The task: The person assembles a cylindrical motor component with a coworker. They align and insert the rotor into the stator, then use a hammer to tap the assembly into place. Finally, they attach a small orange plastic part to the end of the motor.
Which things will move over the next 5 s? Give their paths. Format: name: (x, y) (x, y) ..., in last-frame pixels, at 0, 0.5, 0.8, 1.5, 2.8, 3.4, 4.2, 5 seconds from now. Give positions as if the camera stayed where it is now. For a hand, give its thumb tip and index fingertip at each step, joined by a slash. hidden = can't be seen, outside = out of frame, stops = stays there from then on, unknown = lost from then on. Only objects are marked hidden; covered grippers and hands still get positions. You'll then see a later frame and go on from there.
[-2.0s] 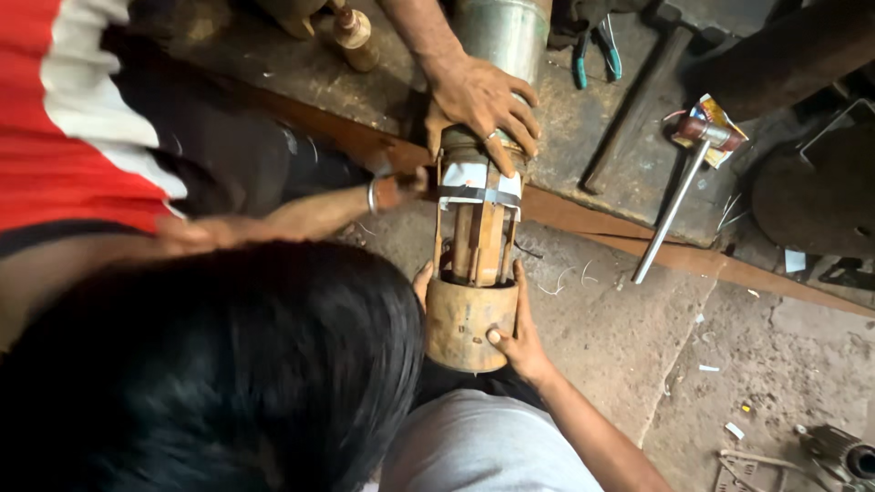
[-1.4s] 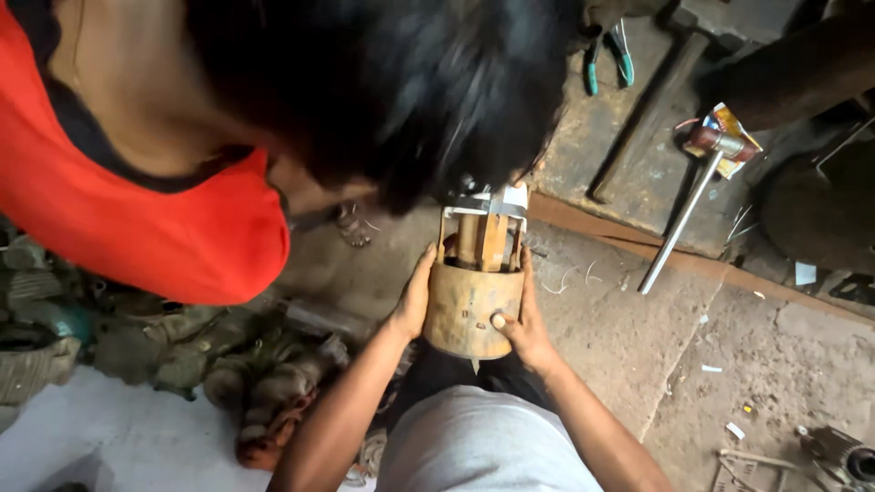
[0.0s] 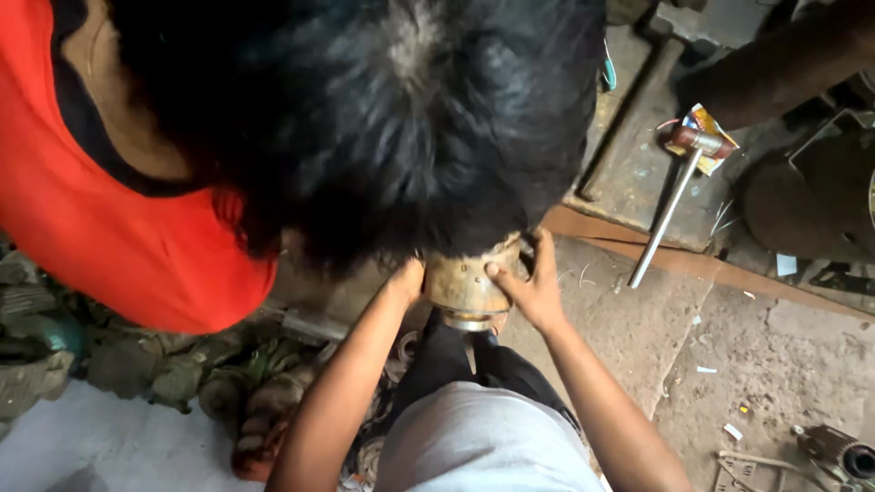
rusty cylindrical motor end housing: (472, 279) (449, 243) (412, 236) (403, 236) (437, 224) (432, 219) (441, 216) (448, 224)
left hand: (420, 225)/(452, 227) (403, 231)/(397, 198) (394, 276)/(366, 199) (374, 241)/(383, 207) (410, 210)/(424, 187) (406, 194)/(420, 181) (418, 189)/(429, 174) (403, 162)/(377, 135)
right hand: (493, 270)/(524, 226) (489, 247)/(514, 209) (401, 302)/(466, 240) (433, 253)/(436, 222) (465, 216)/(455, 201) (459, 203)/(438, 199) (465, 201)/(454, 186) (472, 210)/(471, 187)

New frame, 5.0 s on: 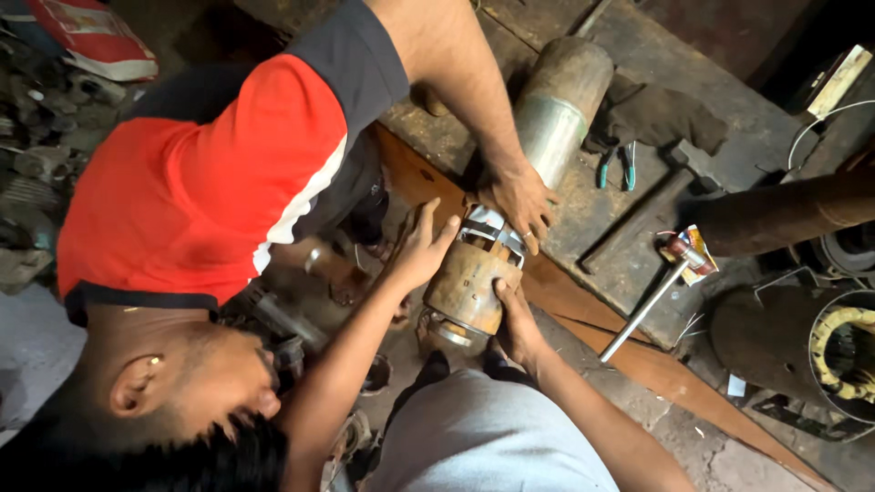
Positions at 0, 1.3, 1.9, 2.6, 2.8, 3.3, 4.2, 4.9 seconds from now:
rusty cylindrical motor end housing: (472, 288) (485, 268) (477, 274) (480, 283) (480, 283) (479, 279) (475, 284) (477, 286)
left hand: (453, 223)/(432, 198) (491, 318)/(486, 310) (484, 320)/(485, 304) (474, 208)/(472, 205) (476, 207)/(476, 200) (470, 200)/(474, 197) (480, 183)/(467, 182) (484, 182)/(473, 183)
right hand: (499, 280)/(497, 264) (531, 245)/(505, 229) (526, 251)/(506, 238) (517, 258)/(498, 243) (516, 259)/(499, 244) (525, 256)/(496, 241) (520, 263)/(496, 246) (517, 258)/(499, 246)

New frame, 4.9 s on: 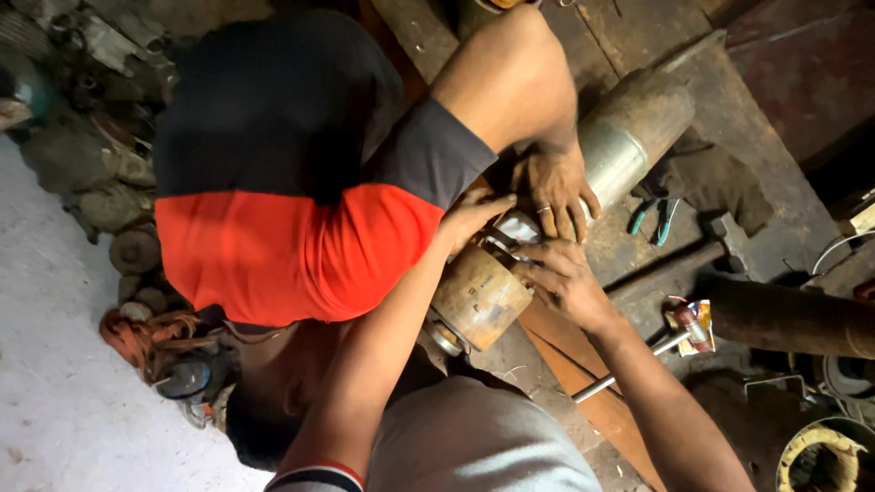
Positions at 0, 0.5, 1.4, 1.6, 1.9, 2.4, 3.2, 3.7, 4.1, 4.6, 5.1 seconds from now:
left hand: (516, 193)/(504, 190) (507, 202)/(496, 210) (524, 205)/(495, 218) (524, 200)/(492, 213) (518, 204)/(496, 215) (491, 224)/(502, 212) (517, 205)/(494, 212) (515, 208)/(489, 221) (516, 209)/(496, 225) (495, 219)/(489, 209) (490, 296)/(481, 251)
right hand: (529, 282)/(516, 266) (531, 283)/(517, 268) (539, 290)/(521, 270) (542, 289)/(521, 270) (540, 289)/(519, 272) (543, 288)/(522, 275) (544, 291)/(518, 273) (543, 292)/(518, 274) (543, 294)/(520, 276) (540, 290)/(523, 271) (541, 297)/(551, 274)

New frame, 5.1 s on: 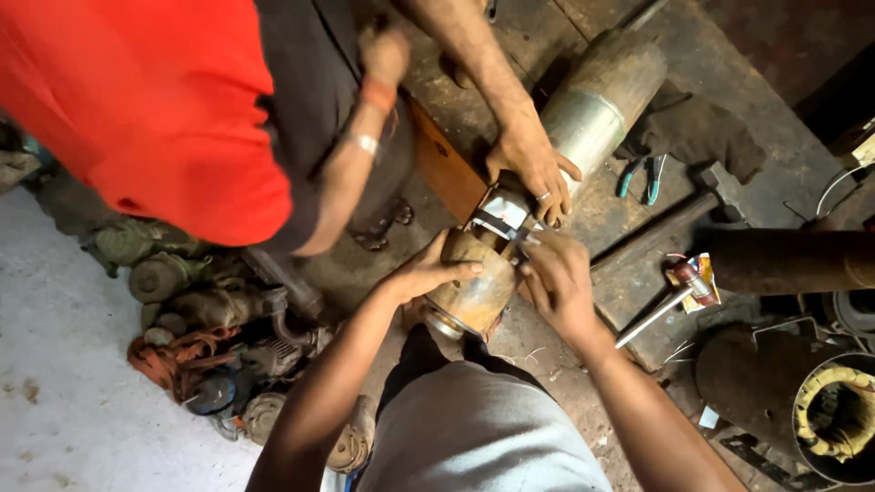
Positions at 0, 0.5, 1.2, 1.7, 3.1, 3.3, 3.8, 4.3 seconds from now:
rusty cylindrical motor end housing: (473, 282) (467, 303) (459, 297) (454, 303) (455, 291) (458, 294) (458, 298) (456, 306)
left hand: (477, 272)/(467, 231) (476, 288)/(471, 227) (461, 270)/(464, 229) (451, 274)/(447, 228) (465, 242)/(456, 202) (465, 244)/(456, 208) (469, 246)/(458, 212) (471, 258)/(460, 223)
right hand: (524, 267)/(530, 243) (529, 266)/(559, 246) (498, 298)/(482, 282) (494, 303)/(479, 288) (486, 275)/(523, 248) (465, 294)/(515, 268) (463, 302)/(515, 281) (468, 303)/(505, 286)

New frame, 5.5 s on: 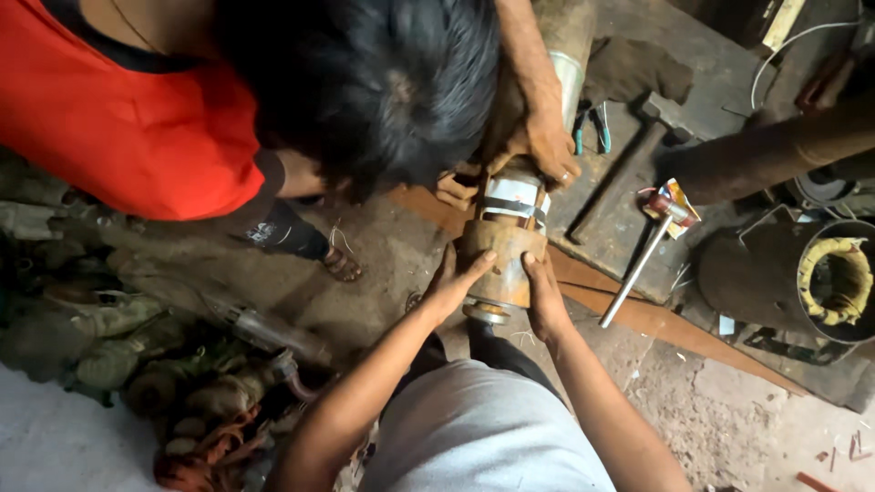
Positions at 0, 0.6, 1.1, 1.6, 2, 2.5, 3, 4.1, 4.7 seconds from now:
left hand: (490, 257)/(470, 235) (495, 253)/(472, 226) (502, 254)/(470, 226) (498, 252)/(464, 215) (492, 250)/(467, 221) (492, 247)/(461, 219) (494, 241)/(469, 208) (479, 207)/(459, 197) (484, 233)/(443, 217)
right hand: (530, 256)/(526, 237) (535, 249)/(526, 234) (541, 249)/(524, 239) (536, 245)/(517, 237) (534, 245)/(519, 234) (529, 247)/(524, 231) (523, 250)/(522, 231) (532, 246)/(523, 231) (521, 248)/(505, 233)

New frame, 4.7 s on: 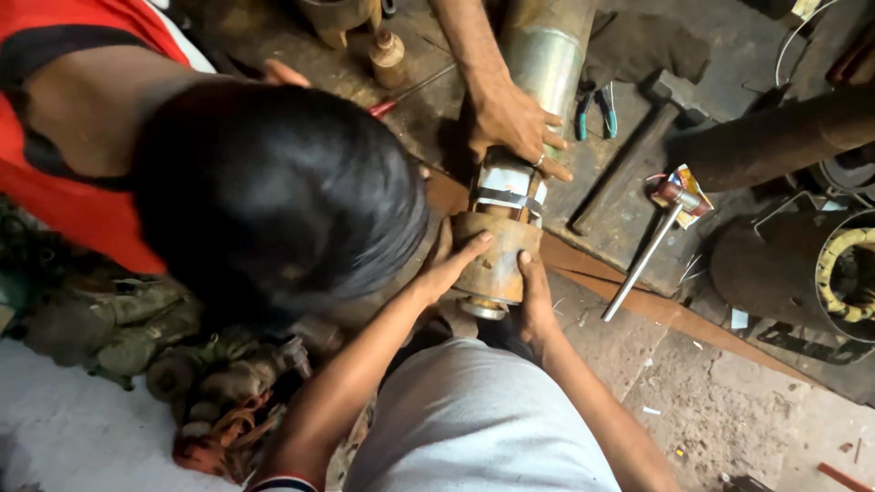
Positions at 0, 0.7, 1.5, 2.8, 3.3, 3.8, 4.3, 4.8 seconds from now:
rusty cylindrical motor end housing: (492, 258) (495, 251) (478, 262) (458, 257) (467, 272) (472, 279) (475, 277) (495, 246)
left hand: (486, 238)/(448, 219) (489, 231)/(449, 208) (455, 222)/(444, 200) (479, 192)/(516, 192) (445, 260)/(455, 241) (463, 262)/(466, 242) (464, 258)/(460, 237) (466, 282)/(453, 251)
right hand: (525, 254)/(510, 237) (532, 242)/(512, 232) (482, 315)/(474, 305) (489, 339)/(477, 327) (500, 289)/(504, 266) (501, 288)/(515, 263) (507, 284)/(513, 256) (551, 238)/(534, 203)

